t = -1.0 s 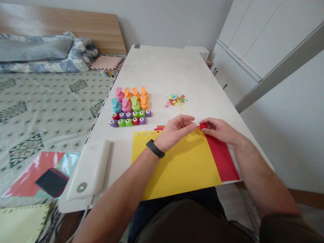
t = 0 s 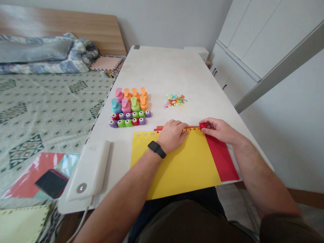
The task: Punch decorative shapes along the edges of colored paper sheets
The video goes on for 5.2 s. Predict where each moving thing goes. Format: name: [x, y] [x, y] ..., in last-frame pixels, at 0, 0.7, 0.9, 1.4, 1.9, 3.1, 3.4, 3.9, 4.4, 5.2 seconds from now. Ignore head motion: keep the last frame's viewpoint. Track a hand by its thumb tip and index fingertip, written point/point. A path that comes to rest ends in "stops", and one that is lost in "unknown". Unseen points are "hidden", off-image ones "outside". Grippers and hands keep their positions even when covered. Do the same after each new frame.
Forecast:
small red craft punch: [202, 126] [184, 148] [174, 155] [170, 166] [174, 156] [174, 158] [172, 164] [173, 162] [174, 161] [205, 116]
left hand: [187, 132]/[189, 128] [188, 134]/[188, 132] [186, 133]/[187, 132] [185, 132]/[186, 131] [187, 135]/[186, 135] [187, 134]/[186, 133] [186, 133]/[186, 133] [186, 133]/[185, 134] [185, 132]/[186, 133] [187, 131]/[187, 130]
right hand: [202, 130]/[199, 125] [185, 155]/[175, 140] [170, 165]/[161, 147] [169, 178]/[155, 150] [173, 164]/[163, 145] [173, 171]/[161, 147] [171, 177]/[158, 149] [172, 174]/[158, 148] [172, 175]/[159, 148] [204, 123]/[203, 113]

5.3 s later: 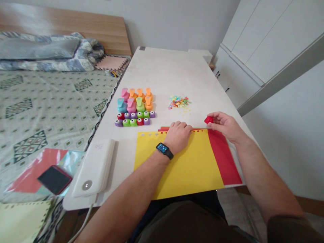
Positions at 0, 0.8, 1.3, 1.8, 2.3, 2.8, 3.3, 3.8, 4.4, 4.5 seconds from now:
right hand: [208, 125]/[208, 117] [208, 130]/[206, 124] stops

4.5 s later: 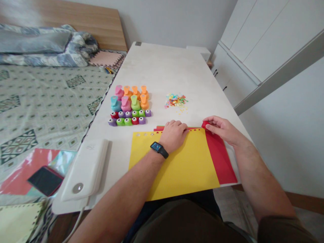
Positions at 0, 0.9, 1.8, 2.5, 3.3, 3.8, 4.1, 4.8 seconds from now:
right hand: [206, 126]/[203, 123] [206, 130]/[203, 124] [203, 131]/[200, 124] stops

